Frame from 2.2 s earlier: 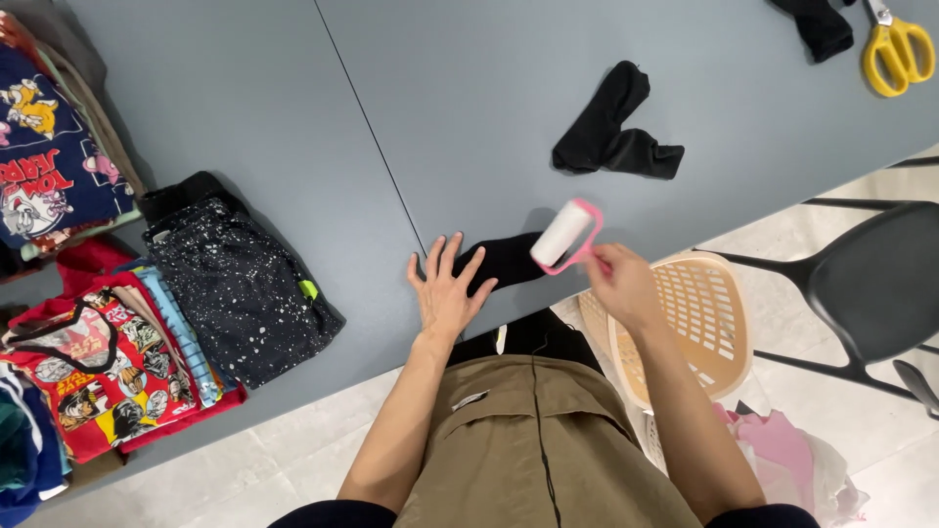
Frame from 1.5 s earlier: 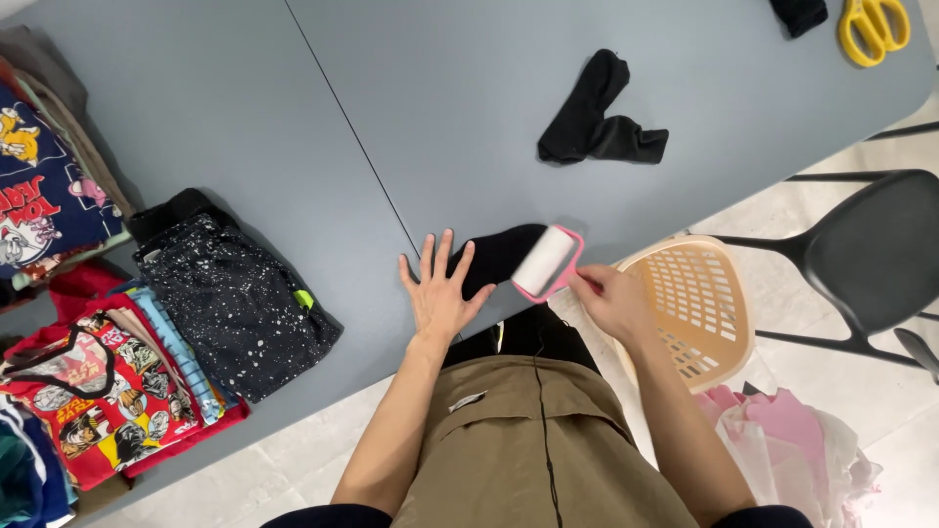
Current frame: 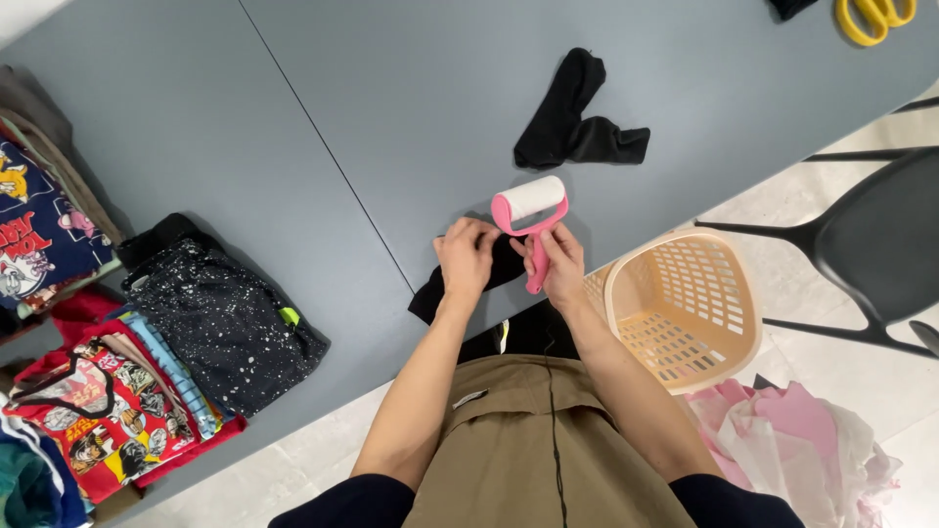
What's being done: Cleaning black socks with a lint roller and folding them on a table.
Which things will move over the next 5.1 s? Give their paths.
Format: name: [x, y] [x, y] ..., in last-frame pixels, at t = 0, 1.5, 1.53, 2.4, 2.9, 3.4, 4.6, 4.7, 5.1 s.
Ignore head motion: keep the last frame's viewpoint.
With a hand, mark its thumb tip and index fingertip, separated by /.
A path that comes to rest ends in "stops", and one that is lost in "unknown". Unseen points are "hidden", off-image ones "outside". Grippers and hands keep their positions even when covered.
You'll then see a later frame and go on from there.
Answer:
pink lint roller: [534, 224] [716, 125] stops
black sock with white logo: [469, 274] [441, 309] [441, 307] [413, 309] [412, 312] [412, 312] [418, 308] stops
left hand: [498, 229]/[494, 234] [396, 319]/[403, 327] [393, 314]/[402, 321] [441, 307]/[431, 294] [444, 301]/[436, 292] [445, 301]/[440, 289] [469, 304]/[459, 305] [444, 308]/[442, 300] [422, 318]/[423, 307]
right hand: [543, 228]/[534, 237] [675, 184]/[670, 153] [640, 201]/[633, 170] [458, 294]/[454, 291] [454, 294]/[450, 290] [470, 267]/[470, 271] [489, 297]/[474, 288] [484, 298]/[469, 287] [487, 287]/[478, 280]

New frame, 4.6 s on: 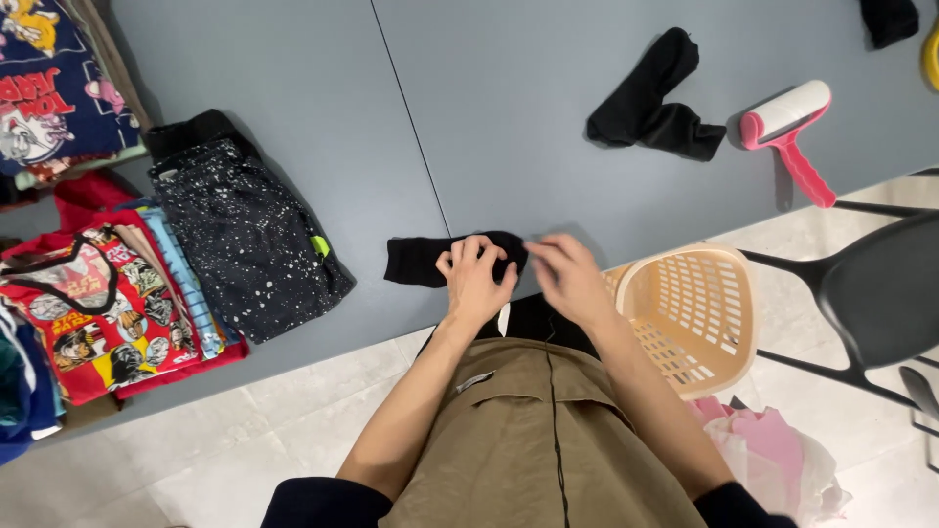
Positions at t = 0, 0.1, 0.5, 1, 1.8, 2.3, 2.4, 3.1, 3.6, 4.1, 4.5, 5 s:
black sock with white logo: [456, 260] [456, 258] [457, 255] [459, 239] stops
black sock with white logo: [643, 88] [643, 88] [643, 88] [643, 88] [643, 88] [643, 88] [643, 88] [643, 88] [643, 88] [664, 80] [662, 150] [620, 216]
left hand: [511, 265]/[501, 264] [484, 264]/[485, 255] [461, 269]/[465, 258] [484, 272]/[485, 251] [497, 254]/[493, 253] [610, 330]/[618, 318] [589, 309]/[611, 301] [501, 287]/[499, 249] [547, 205]/[558, 187] [667, 125]/[670, 110] [685, 186]/[691, 174] [622, 268]/[628, 265]
right hand: [537, 260]/[524, 248] [528, 261]/[516, 247] [534, 251]/[527, 241] [565, 245]/[571, 267] [563, 269]/[559, 251] [617, 298]/[624, 279] [651, 309]/[658, 287] [711, 324]/[731, 312] [712, 137]/[718, 109] [689, 66]/[702, 70] [701, 159]/[689, 166] [653, 217]/[647, 197]

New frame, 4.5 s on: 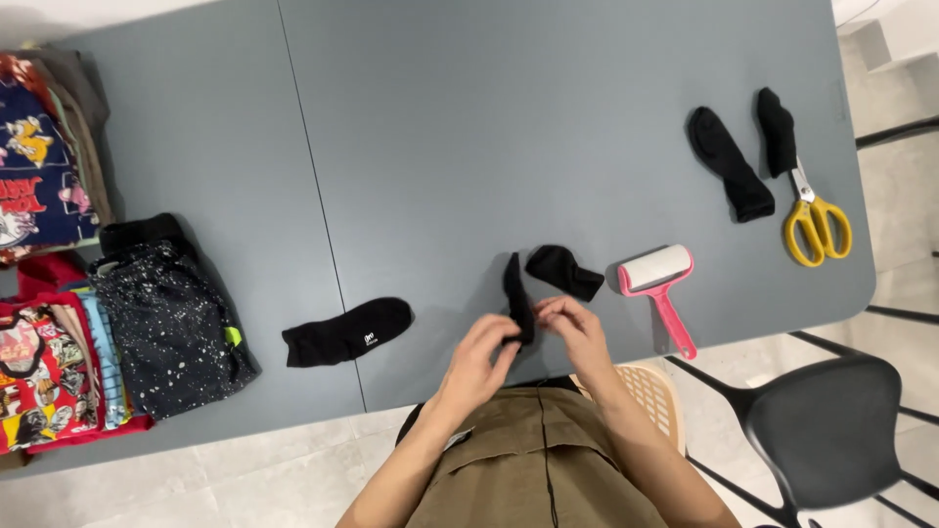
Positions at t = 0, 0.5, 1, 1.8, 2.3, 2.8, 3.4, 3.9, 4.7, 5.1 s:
black sock with white logo: [518, 299] [498, 344] [500, 354] [497, 360] [486, 372] [485, 370] [468, 378] [470, 396] [513, 426] [512, 524]
left hand: [516, 341]/[520, 332] [492, 393]/[497, 392] [488, 402]/[496, 395] [493, 391]/[489, 392] [474, 381]/[477, 385] [458, 365]/[467, 359] [456, 344]/[463, 344] [461, 363]/[461, 367] [458, 420]/[458, 434] [483, 511]/[480, 503]
right hand: [547, 313]/[540, 317] [514, 354]/[508, 336] [492, 317]/[492, 318] [508, 399]/[510, 387] [493, 395]/[495, 382] [476, 412]/[485, 361] [476, 409]/[463, 390] [469, 417]/[476, 396] [525, 455]/[518, 418] outside/[500, 518]

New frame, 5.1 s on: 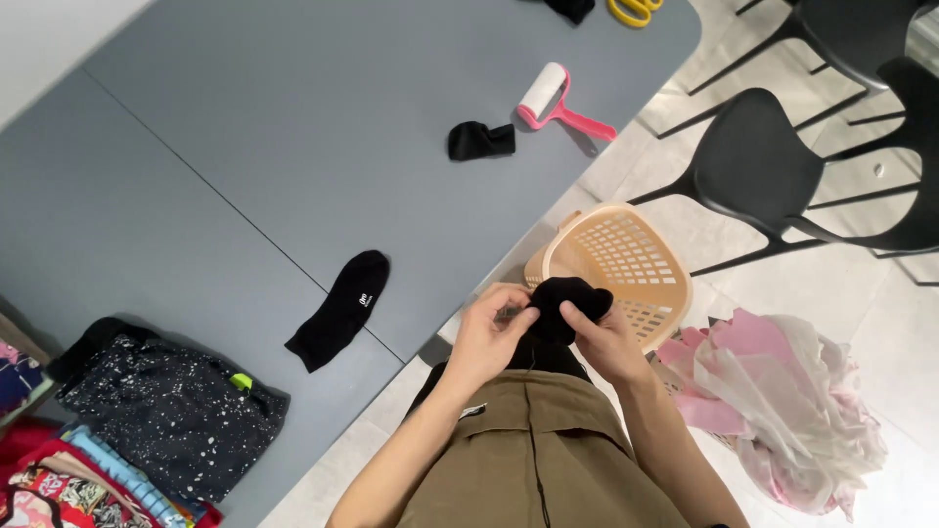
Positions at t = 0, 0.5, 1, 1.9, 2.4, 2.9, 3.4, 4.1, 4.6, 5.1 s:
black sock with white logo: [565, 308] [624, 331] [693, 318] [930, 263] [652, 314] [709, 307] [648, 292] [514, 335] [424, 301] [425, 284]
left hand: [535, 310]/[530, 309] [587, 291]/[593, 301] [678, 337]/[680, 327] [598, 312]/[601, 320] [678, 347]/[659, 285] [720, 308]/[730, 286] [627, 284]/[618, 282] [476, 368]/[471, 374] [387, 350]/[365, 352] [409, 325]/[395, 302]
right hand: [561, 299]/[547, 291] [661, 317]/[630, 308] [692, 336]/[670, 293] [929, 281]/[936, 261] [678, 341]/[663, 331] [724, 304]/[729, 298] [669, 317]/[644, 291] [555, 286]/[557, 285] [446, 250]/[444, 234] [455, 271]/[443, 258]

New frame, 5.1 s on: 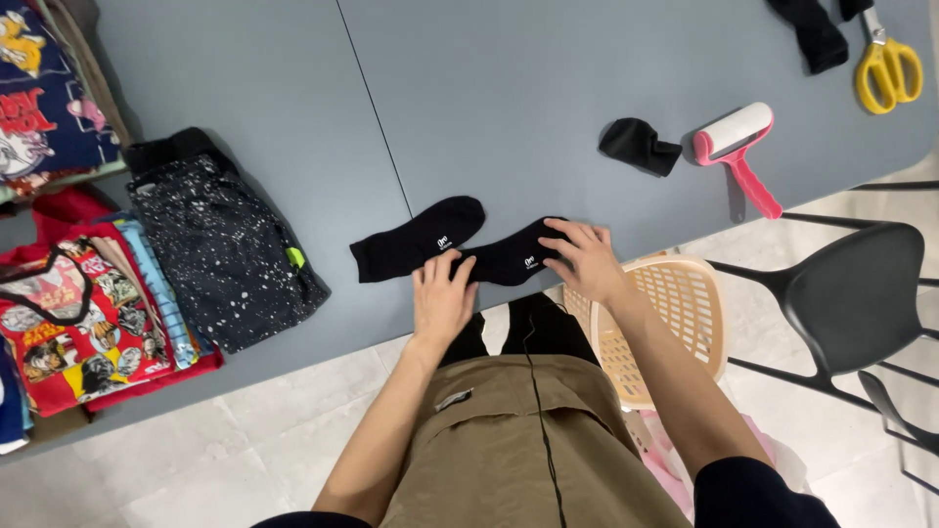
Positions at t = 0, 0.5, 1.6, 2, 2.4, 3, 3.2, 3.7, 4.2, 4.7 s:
pink lint roller: [737, 151] [737, 151] [737, 151] [740, 146] [780, 147] [593, 241] [657, 235] [591, 241] [657, 241] [670, 254]
black sock with white logo: [508, 255] [520, 245] [544, 243] stops
left hand: [473, 285]/[473, 259] [477, 285]/[478, 280] [525, 251]/[531, 238] [527, 255]/[530, 234] [491, 253]/[502, 250] [511, 264]/[513, 247] [511, 266]/[513, 248] [508, 268]/[502, 266] [575, 245]/[577, 239] [575, 233]/[575, 234]
right hand: [545, 260]/[540, 241] [557, 239]/[557, 207] [557, 250]/[546, 224] [736, 164]/[775, 141] [777, 179]/[777, 169] [609, 244]/[597, 238] [678, 242]/[669, 234] [603, 244]/[600, 242] [680, 249]/[670, 239] [687, 264]/[680, 256]

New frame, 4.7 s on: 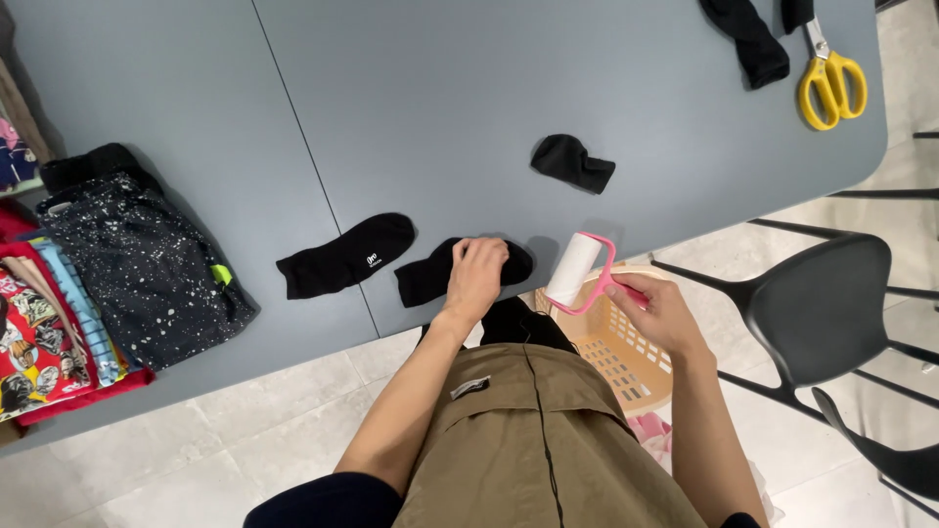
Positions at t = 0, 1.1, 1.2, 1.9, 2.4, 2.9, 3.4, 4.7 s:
pink lint roller: [596, 279] [526, 218] [546, 211] [550, 265] [554, 241] [490, 278] [564, 232] [575, 222]
left hand: [503, 255]/[505, 255] [438, 306]/[441, 274] [436, 306]/[442, 274] [422, 309]/[429, 291] [413, 292]/[419, 281] [445, 296]/[450, 279] [439, 303]/[445, 284] [443, 291]/[442, 287]
right hand: [604, 292]/[600, 283] [535, 227]/[541, 216] [556, 224]/[559, 211] [554, 282]/[553, 268] [551, 272]/[557, 259] [498, 280]/[504, 273] [576, 237]/[582, 229] [584, 223]/[588, 221]

